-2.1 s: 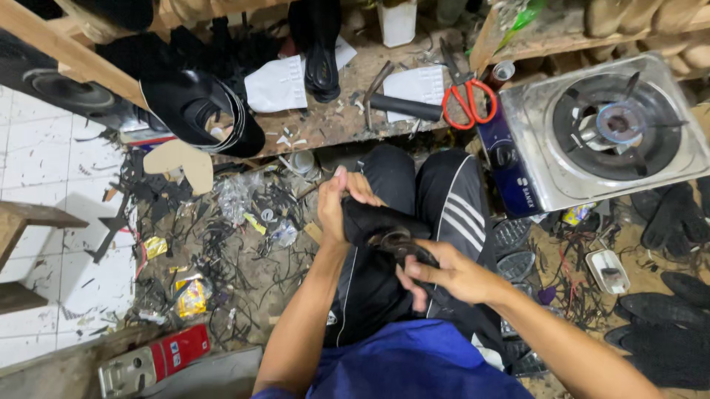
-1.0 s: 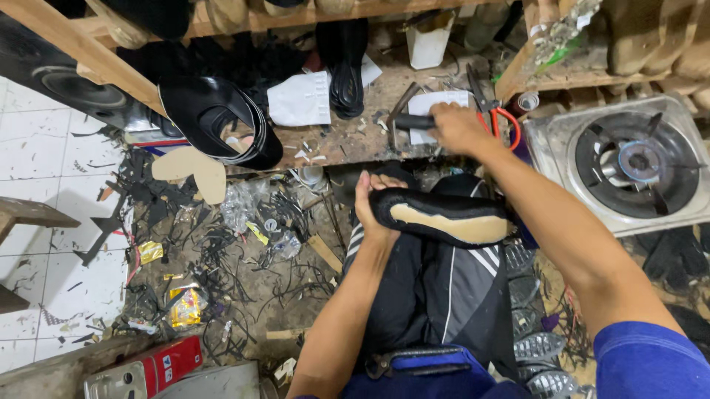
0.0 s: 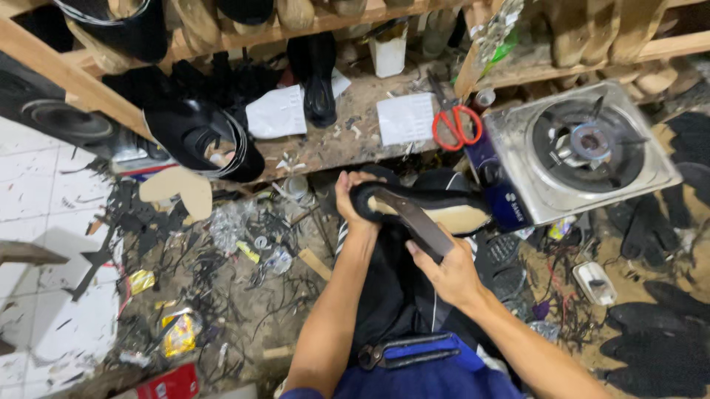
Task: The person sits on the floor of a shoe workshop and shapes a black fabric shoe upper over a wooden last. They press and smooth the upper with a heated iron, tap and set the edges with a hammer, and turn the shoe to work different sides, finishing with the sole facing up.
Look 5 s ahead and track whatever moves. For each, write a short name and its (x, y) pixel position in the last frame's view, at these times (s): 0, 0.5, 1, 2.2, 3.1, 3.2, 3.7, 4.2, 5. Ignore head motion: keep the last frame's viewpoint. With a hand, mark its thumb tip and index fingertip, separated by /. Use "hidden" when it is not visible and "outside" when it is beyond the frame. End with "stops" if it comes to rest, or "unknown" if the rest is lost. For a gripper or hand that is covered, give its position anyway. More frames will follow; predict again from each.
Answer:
wooden last with black shoe upper: (422, 208) (419, 209) (419, 208) (408, 208) (424, 206) (428, 206) (421, 209) (409, 204) (388, 201)
metal hammer with black handle: (424, 233) (462, 258) (409, 237) (454, 215) (408, 235) (410, 242) (407, 217) (489, 234) (410, 193)
left hand: (343, 174)/(359, 187) (340, 170)/(357, 185) (338, 173)/(356, 185) (335, 175)/(354, 188) (351, 170)/(364, 182) (351, 169)/(365, 183) (355, 189)/(362, 171) (387, 216)/(360, 175) (385, 217)/(357, 178)
right hand: (412, 251)/(420, 242) (423, 253)/(426, 240) (408, 256)/(418, 253) (418, 226)/(423, 225) (407, 258)/(418, 243) (408, 262)/(421, 247) (403, 242)/(410, 221) (447, 247)/(443, 220) (398, 211)/(410, 198)

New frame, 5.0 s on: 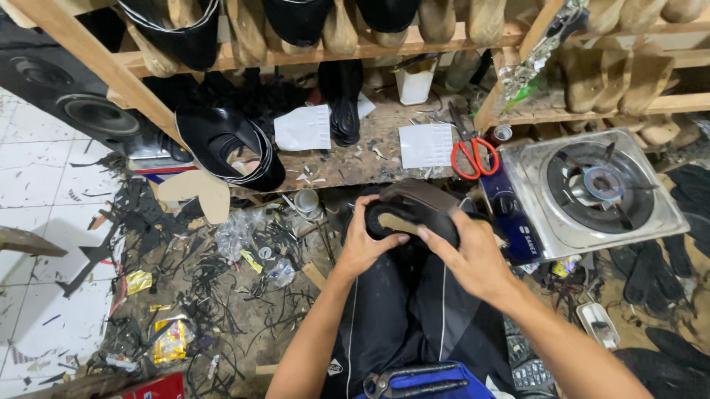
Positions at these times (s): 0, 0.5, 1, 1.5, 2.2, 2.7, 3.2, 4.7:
wooden last with black shoe upper: (408, 222) (430, 228) (417, 244) (406, 240) (431, 249) (367, 227) (367, 203) (401, 274)
metal hammer with black handle: (435, 216) (415, 232) (402, 150) (393, 157) stops
metal pincers: (410, 382) (410, 382) hidden hidden hidden hidden (394, 341) hidden
left hand: (405, 238)/(379, 197) (398, 234)/(374, 196) (380, 268)/(358, 241) (402, 268)/(367, 224) (436, 286)/(377, 242) (368, 221)/(352, 201) (376, 195)/(364, 179) (356, 207)/(391, 208)
right hand: (423, 232)/(434, 220) (409, 248)/(413, 230) (403, 158)/(405, 141) (413, 156)/(407, 141) (466, 259)/(473, 234) (405, 319)/(408, 292) (396, 357)/(399, 344) (412, 333)/(423, 291)

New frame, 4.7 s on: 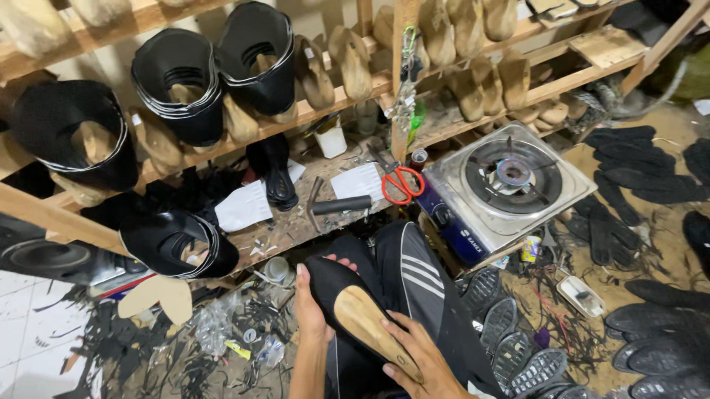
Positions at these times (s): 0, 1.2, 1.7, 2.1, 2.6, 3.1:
wooden last with black shoe upper: (357, 313) (365, 301) (348, 281) (344, 287) (329, 296) (361, 299)
left hand: (298, 264)/(333, 255) (315, 265)/(355, 260) (331, 274)/(327, 251) (336, 290)/(328, 261) (285, 285)/(299, 259) (319, 260)/(346, 235)
right hand: (385, 367)/(382, 322) (390, 351)/(392, 313) (368, 289)/(365, 245) (356, 289)/(343, 255) (379, 302)/(375, 246) (392, 360)/(396, 311)

